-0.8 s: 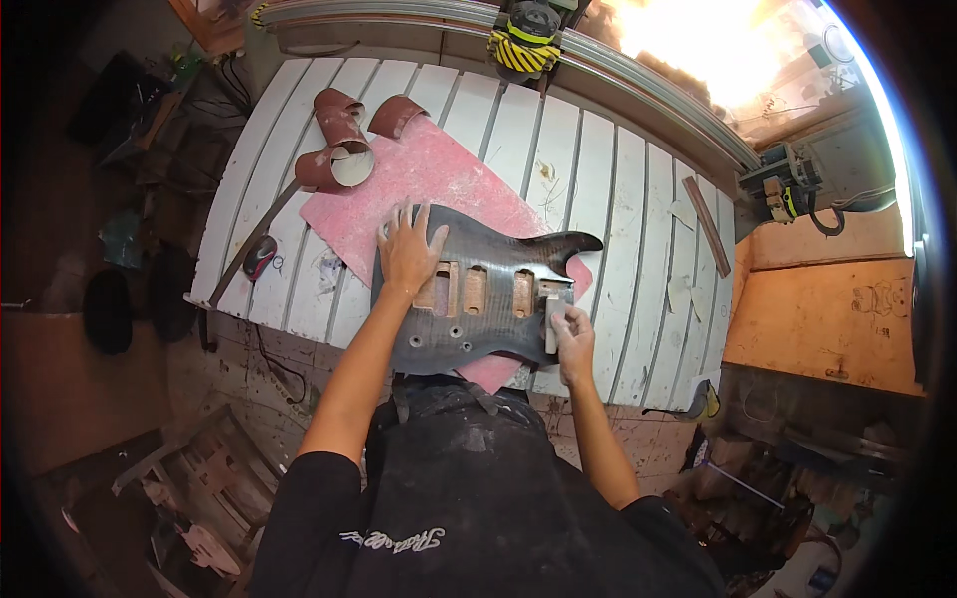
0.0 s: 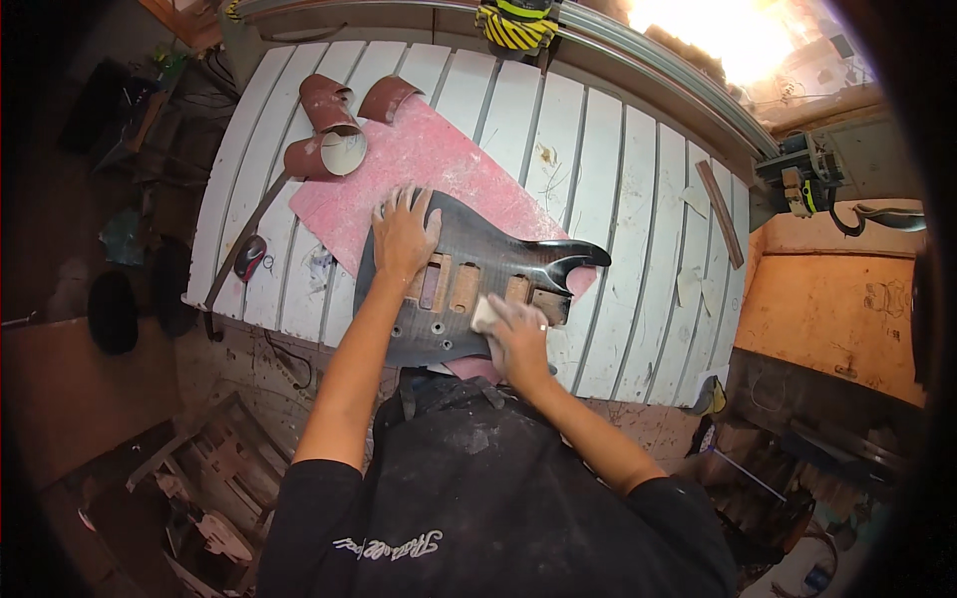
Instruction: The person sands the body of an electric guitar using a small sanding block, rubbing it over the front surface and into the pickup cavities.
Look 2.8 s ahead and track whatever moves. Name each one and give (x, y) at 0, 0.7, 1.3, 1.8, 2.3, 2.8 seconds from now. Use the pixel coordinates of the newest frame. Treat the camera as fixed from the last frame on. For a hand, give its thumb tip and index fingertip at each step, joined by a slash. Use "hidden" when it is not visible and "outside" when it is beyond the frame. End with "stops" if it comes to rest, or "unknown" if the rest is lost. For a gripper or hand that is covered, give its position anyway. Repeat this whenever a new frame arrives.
small pale sanding block: (487, 314) (487, 311) (490, 272) (501, 245) (503, 257) (497, 291)
right hand: (490, 326)/(485, 316) (492, 315)/(489, 302) (493, 287)/(489, 280) (493, 276)/(493, 267) (497, 282)/(499, 272) (496, 307)/(499, 297)

